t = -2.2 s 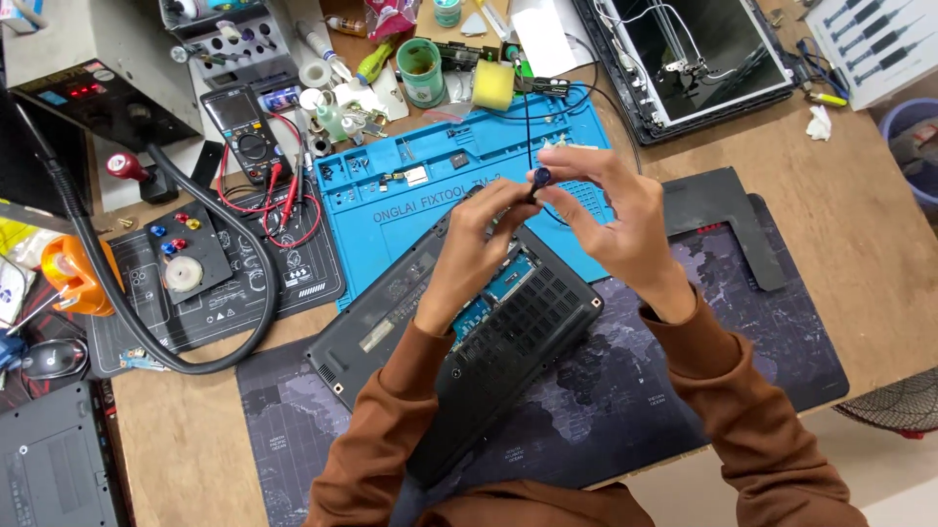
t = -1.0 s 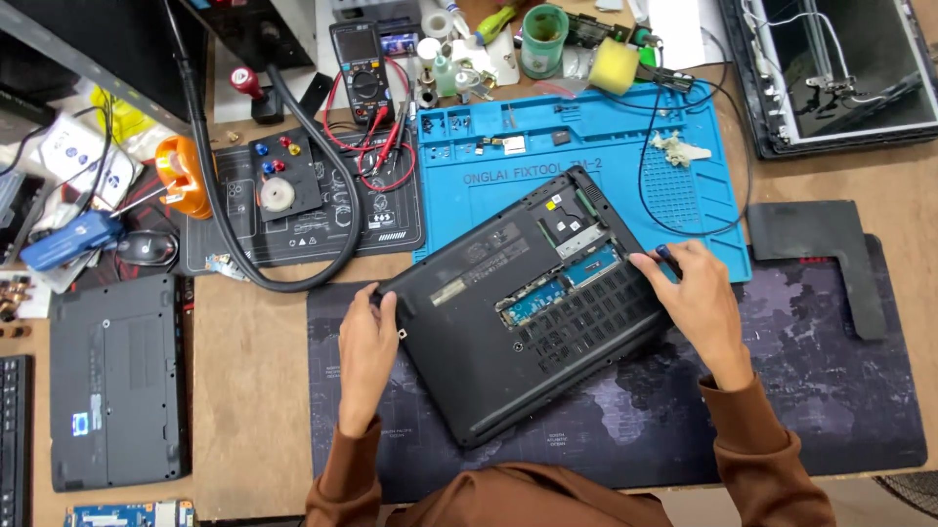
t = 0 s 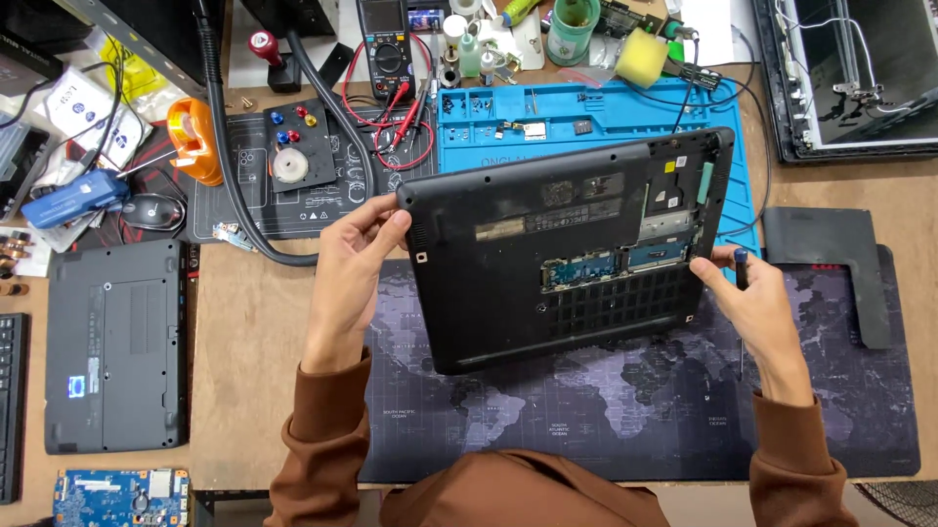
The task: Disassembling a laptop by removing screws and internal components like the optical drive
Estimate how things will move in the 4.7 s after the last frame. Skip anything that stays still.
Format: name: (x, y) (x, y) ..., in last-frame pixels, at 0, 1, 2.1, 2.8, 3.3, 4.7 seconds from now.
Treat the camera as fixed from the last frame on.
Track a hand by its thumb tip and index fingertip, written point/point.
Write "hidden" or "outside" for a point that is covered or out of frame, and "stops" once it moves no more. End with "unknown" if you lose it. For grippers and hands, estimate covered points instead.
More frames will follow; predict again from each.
black laptop with open access bay: (564, 249) (537, 248) stops
precision screwdriver with blue cap: (742, 293) (692, 261) (688, 257) (678, 219) (558, 260) (517, 263)
left hand: (407, 215)/(411, 194) (406, 209)/(403, 188) (411, 249)/(402, 217) (409, 248)/(403, 217) (487, 257)/(491, 204) (532, 277)/(546, 263)
right hand: (696, 261)/(704, 262) (655, 253)/(670, 263) (652, 252)/(669, 263) (678, 245)/(674, 223) (559, 265)/(593, 243) (516, 274)/(530, 264)

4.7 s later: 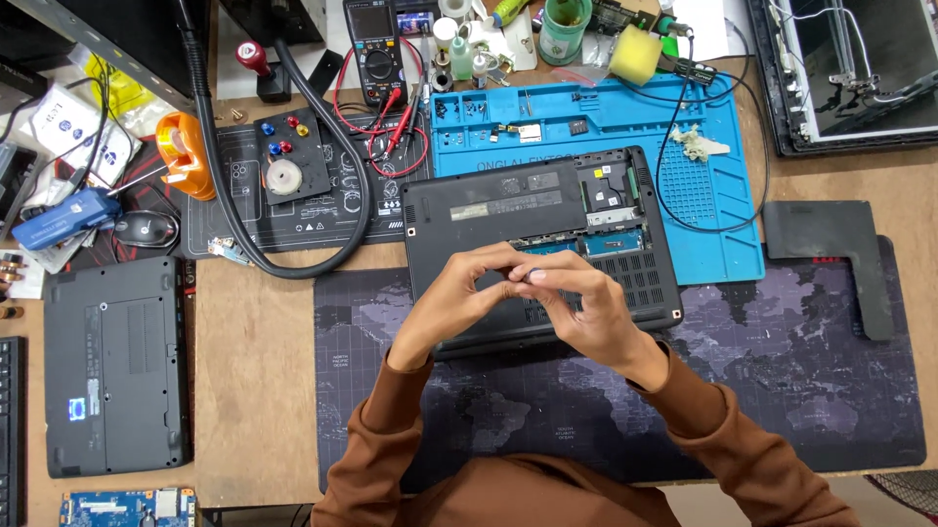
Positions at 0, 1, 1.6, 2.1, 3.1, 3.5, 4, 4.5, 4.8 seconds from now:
precision screwdriver with blue cap: (517, 274) (604, 238) (579, 245) (581, 248) (574, 253) stops
left hand: (533, 287)/(547, 273) (402, 251)/(390, 221) (408, 273)/(406, 238) stops
right hand: (517, 285)/(531, 275) (598, 239)/(607, 229) (609, 260)/(592, 244) (596, 252)/(600, 250) (590, 254)/(588, 251) (592, 251)/(589, 251) (593, 253)/(589, 254) stops

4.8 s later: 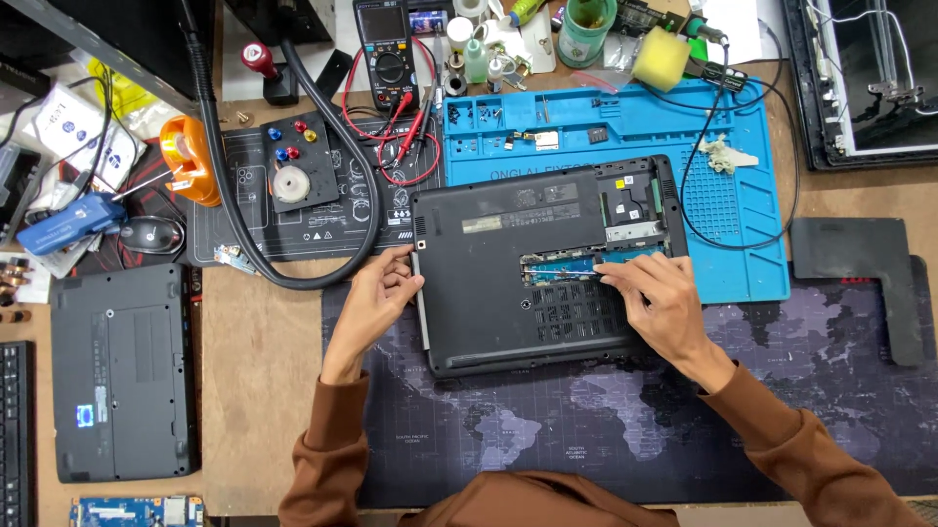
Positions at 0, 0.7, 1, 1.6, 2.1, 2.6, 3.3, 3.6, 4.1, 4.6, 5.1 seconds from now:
precision screwdriver with blue cap: (592, 274) (588, 268) (589, 267) (605, 254) (384, 350) (388, 337) (371, 324) (333, 331) (294, 368) (427, 287) (616, 277)
silver optical drive: (421, 300) (420, 298) (410, 299) (408, 310) (405, 319) (396, 315) (385, 324) (349, 334) (316, 352) (428, 282) (611, 286)
left hand: (418, 278)/(413, 246) (419, 280)/(416, 247) (398, 280)/(399, 246) (429, 369)/(401, 262) (424, 376)/(403, 262) (401, 375)/(383, 267) (386, 377)/(372, 271) (351, 392)/(332, 282) (320, 411)/(291, 303) (426, 346)/(414, 249) (576, 292)/(584, 237)
right hand: (606, 273)/(597, 273) (605, 272)/(599, 270) (602, 271)/(598, 268) (619, 257)/(628, 250) (411, 407)/(411, 318) (418, 399)/(415, 305) (396, 370)/(384, 294) (355, 376)/(345, 296) (333, 408)/(309, 322) (441, 343)/(451, 262) (589, 339)/(645, 292)

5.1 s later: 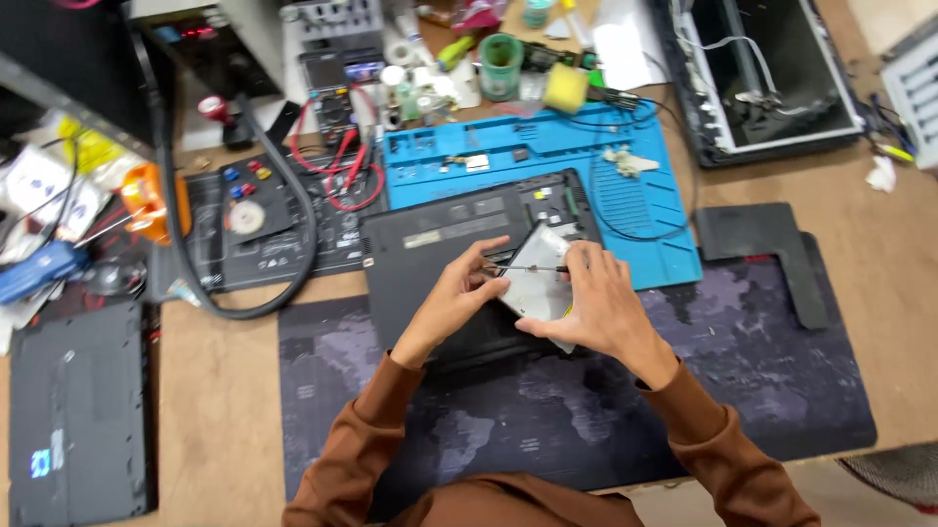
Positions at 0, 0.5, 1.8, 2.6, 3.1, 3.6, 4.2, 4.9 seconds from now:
precision screwdriver with blue cap: (542, 269) (672, 265) (758, 245) (787, 276) (632, 259) (591, 257) (642, 289) (646, 297)
silver optical drive: (539, 278) (649, 281) (750, 263) (756, 271) stops
left hand: (506, 285)/(507, 235) (622, 258)/(633, 230) (724, 233)/(721, 212) (692, 271)/(711, 230) (415, 238)/(421, 221) (358, 267)/(362, 253) (338, 278)/(360, 257) (336, 267)/(356, 245)
right hand: (525, 328)/(569, 280) (618, 317)/(673, 276) (716, 276)/(779, 270) (749, 279)/(810, 276) (598, 284)/(632, 284) (567, 278)/(603, 288) (596, 282)/(626, 300) (599, 286)/(630, 306)

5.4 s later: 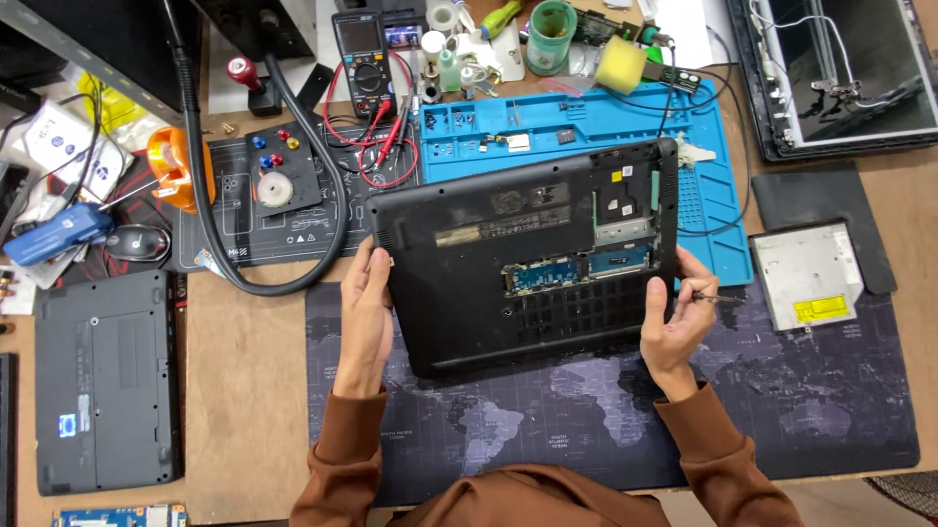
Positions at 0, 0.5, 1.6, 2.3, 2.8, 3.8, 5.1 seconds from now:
black laptop with open access bay: (528, 259) (531, 262) (539, 271) (507, 268) (493, 276) (492, 295) (509, 287)
precision screwdriver with blue cap: (706, 297) (711, 302) (717, 293) (779, 327) (699, 272) (644, 254) (664, 176)
left hand: (373, 260)/(382, 239) (371, 265)/(384, 244) (381, 281)/(388, 252) (315, 259)/(324, 237) (333, 260)/(335, 243) (381, 272)/(350, 237) (430, 251)/(407, 225)
right hand: (660, 278)/(680, 304) (662, 284)/(682, 308) (669, 286)/(691, 308) (662, 301)/(708, 334) (622, 280)/(657, 301) (625, 282)/(638, 291) (670, 168)/(714, 155)

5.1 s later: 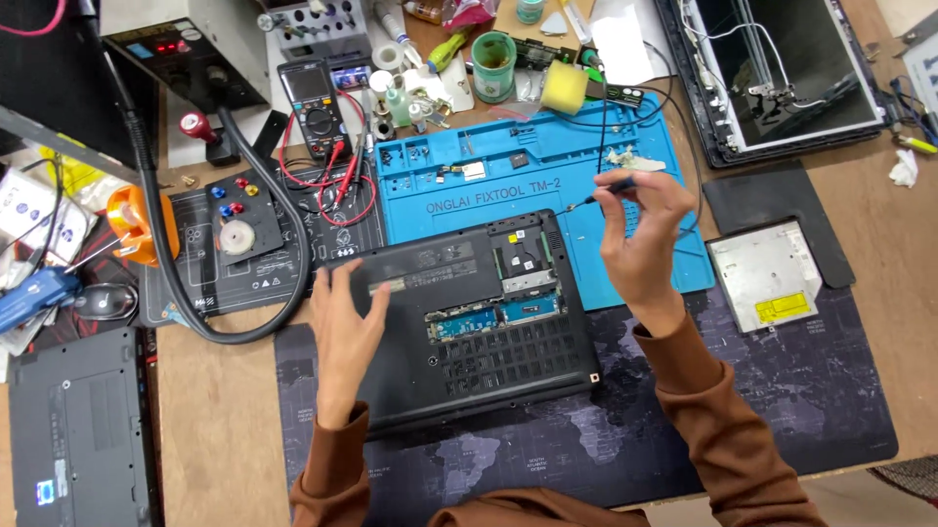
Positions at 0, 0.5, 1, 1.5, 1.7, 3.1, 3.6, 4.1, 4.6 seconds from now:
precision screwdriver with blue cap: (598, 196) (565, 173) (568, 170) (561, 172) (571, 168) (566, 159) (561, 164) (452, 189) (419, 201)
left hand: (386, 285)/(362, 261) (553, 198)/(572, 158) (568, 187)/(586, 182) (581, 187)/(561, 180) (578, 190)/(591, 171) (577, 187)/(575, 168) (564, 185)/(565, 179) (456, 186)/(456, 180) (416, 199)/(417, 194)
right hand: (603, 188)/(640, 174) (567, 171)/(574, 141) (561, 158)/(578, 145) (553, 168)/(581, 148) (575, 153)/(590, 144) (567, 151)/(575, 137) (573, 155)/(570, 138) (553, 211)/(551, 182) (506, 211)/(494, 184)

